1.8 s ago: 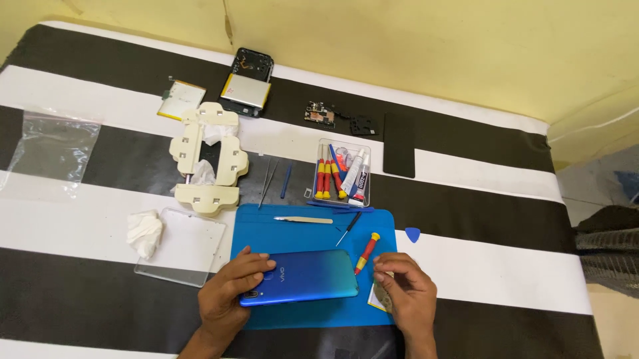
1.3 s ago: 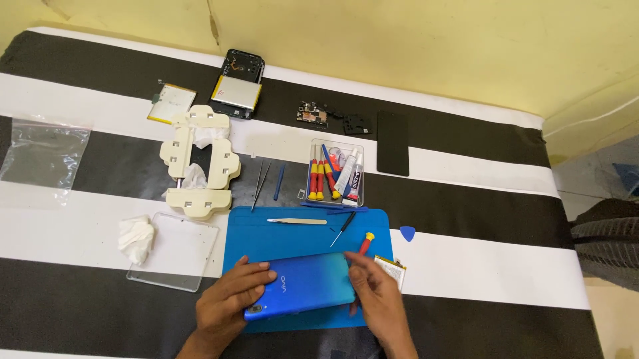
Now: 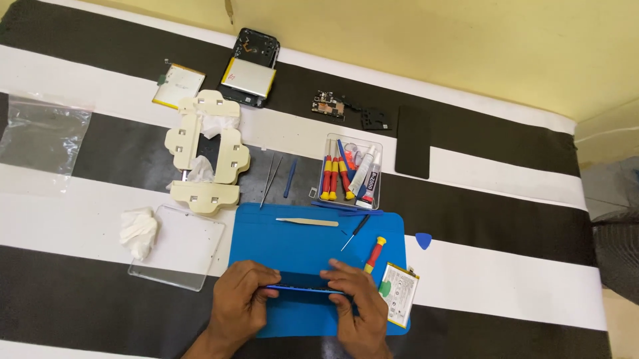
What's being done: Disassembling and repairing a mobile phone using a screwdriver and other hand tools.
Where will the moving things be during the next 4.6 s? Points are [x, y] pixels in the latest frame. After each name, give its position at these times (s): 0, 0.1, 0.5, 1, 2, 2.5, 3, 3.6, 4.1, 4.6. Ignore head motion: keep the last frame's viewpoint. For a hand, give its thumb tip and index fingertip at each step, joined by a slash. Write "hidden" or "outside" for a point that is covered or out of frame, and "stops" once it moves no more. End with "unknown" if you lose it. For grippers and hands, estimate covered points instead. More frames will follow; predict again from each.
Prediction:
blue gradient Vivo smartphone: [303, 285] [301, 287] [294, 288] [283, 287] [280, 288] [287, 290] [288, 288] [314, 296] [303, 281] [317, 279]
left hand: [273, 280]/[276, 282] [272, 279]/[276, 282] [275, 282]/[277, 286] [283, 293]/[276, 263] [277, 290]/[275, 287] [276, 292]/[275, 288] [280, 289]/[276, 282] [283, 277]/[289, 272] [282, 262]/[285, 279] [280, 293]/[290, 276]
right hand: [333, 292]/[329, 282] [317, 300]/[320, 271] [314, 292]/[310, 284] [298, 291]/[294, 281] [293, 295]/[294, 283] [312, 301]/[307, 281] [305, 296]/[304, 277] [322, 300]/[322, 269] [317, 270]/[337, 222] [347, 271]/[348, 263]

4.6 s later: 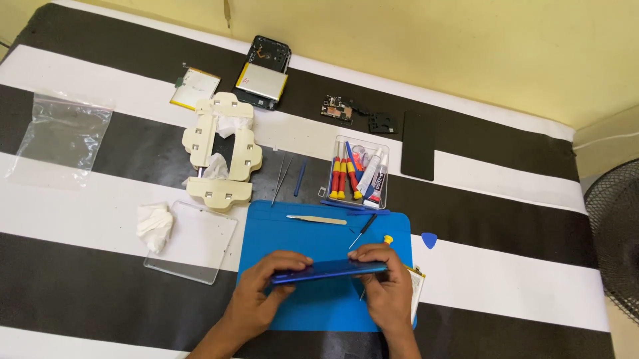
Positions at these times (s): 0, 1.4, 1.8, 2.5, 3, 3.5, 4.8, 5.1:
blue gradient Vivo smartphone: [329, 271] [297, 260] [309, 260] [304, 253] [321, 254] [318, 251] [336, 238] [336, 239]
left hand: [294, 283]/[303, 267] [262, 250]/[268, 252] [285, 263]/[276, 264] [299, 251]/[302, 228] [306, 253]/[305, 246] [308, 249]/[313, 242] [309, 236]/[311, 229] [317, 236]/[317, 227]
right hand: [358, 264]/[358, 257] [336, 270]/[328, 266] [353, 267]/[344, 257] [328, 287]/[321, 260] [353, 264]/[348, 251] [339, 251]/[334, 252] [364, 240]/[357, 225] [352, 242]/[348, 230]

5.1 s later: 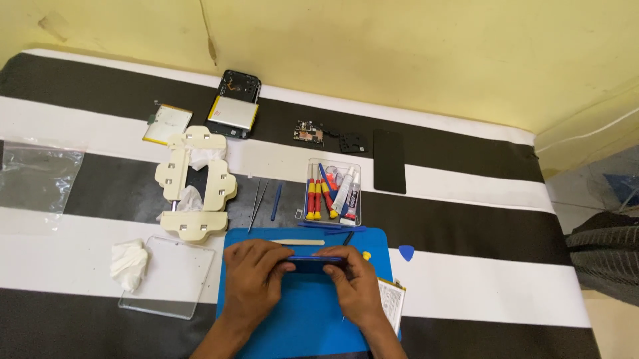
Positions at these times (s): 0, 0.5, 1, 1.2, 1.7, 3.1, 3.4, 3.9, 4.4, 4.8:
blue gradient Vivo smartphone: [310, 262] [303, 263] [304, 265] [301, 264] [287, 277] [297, 245] [305, 256] stops
left hand: [291, 261]/[290, 252] [296, 264]/[296, 244] [288, 261]/[296, 260] [294, 269]/[283, 244] [276, 274]/[283, 267] [293, 247]/[301, 241] [300, 259]/[300, 241] [289, 248]/[297, 248] [292, 249]/[299, 248] [295, 251]/[296, 233]
right hand: [327, 263]/[323, 251] [313, 266]/[312, 259] [314, 263]/[310, 258] [321, 261]/[317, 257] [311, 277]/[299, 259] [313, 258]/[315, 241] [320, 262]/[319, 250] [318, 256]/[312, 248] [317, 265]/[306, 259] [323, 257]/[317, 250]

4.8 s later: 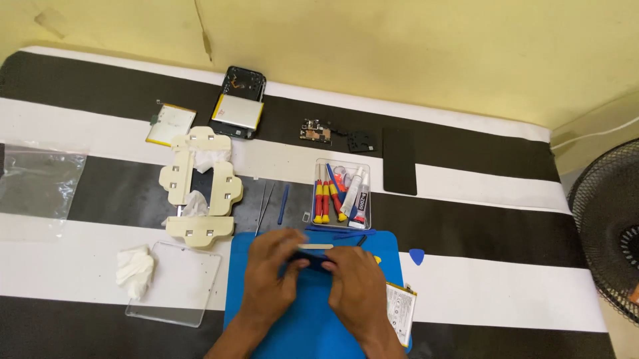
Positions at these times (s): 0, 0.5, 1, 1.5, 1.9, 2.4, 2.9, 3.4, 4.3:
blue gradient Vivo smartphone: [309, 261] [286, 266] [318, 270] [309, 255] [315, 258] [277, 266] [286, 270] [289, 268] [289, 280]
blue triangular pry pick: [416, 256] [416, 256] [416, 256] [416, 256] [416, 256] [416, 256] [408, 256] [335, 308] [315, 296]
left hand: [303, 257]/[303, 239] [305, 268]/[282, 254] [323, 318]/[307, 290] [311, 262]/[311, 251] [304, 259]/[312, 234] [260, 232]/[293, 222] [279, 241]/[302, 247] [285, 242]/[294, 242] [286, 257]/[290, 257]
right hand: [332, 263]/[325, 255] [309, 293]/[315, 271] [339, 276]/[322, 261] [330, 265]/[335, 279] [336, 260]/[325, 268] [413, 252]/[421, 240] [409, 262]/[408, 239] [329, 309]/[333, 307] [317, 293]/[316, 298]

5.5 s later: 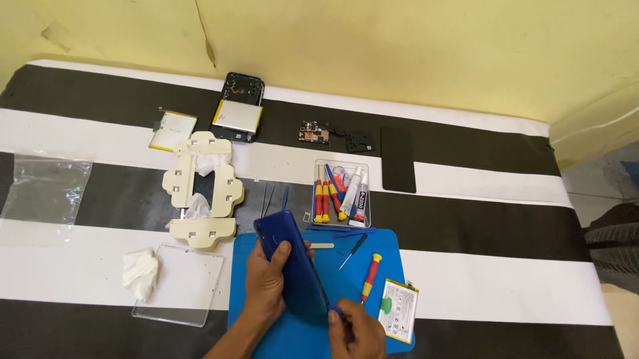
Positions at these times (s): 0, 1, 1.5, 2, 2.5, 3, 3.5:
blue gradient Vivo smartphone: [293, 264] [292, 264] [291, 267] [293, 269] [297, 267] [284, 271] [273, 269]
blue triangular pry pick: [333, 311] hidden hidden [352, 321] [335, 326] [314, 332] [312, 331]
left hand: [289, 241]/[290, 232] [272, 238]/[304, 233] [271, 236]/[305, 234] [287, 246]/[304, 229] [268, 240]/[305, 228] [259, 239]/[260, 218] [255, 242]/[237, 223]
right hand: [331, 313]/[334, 310] [321, 311]/[337, 275] [316, 312]/[348, 269] [350, 316]/[355, 278] [380, 305]/[379, 292] [314, 331]/[321, 325] [315, 331]/[320, 327]

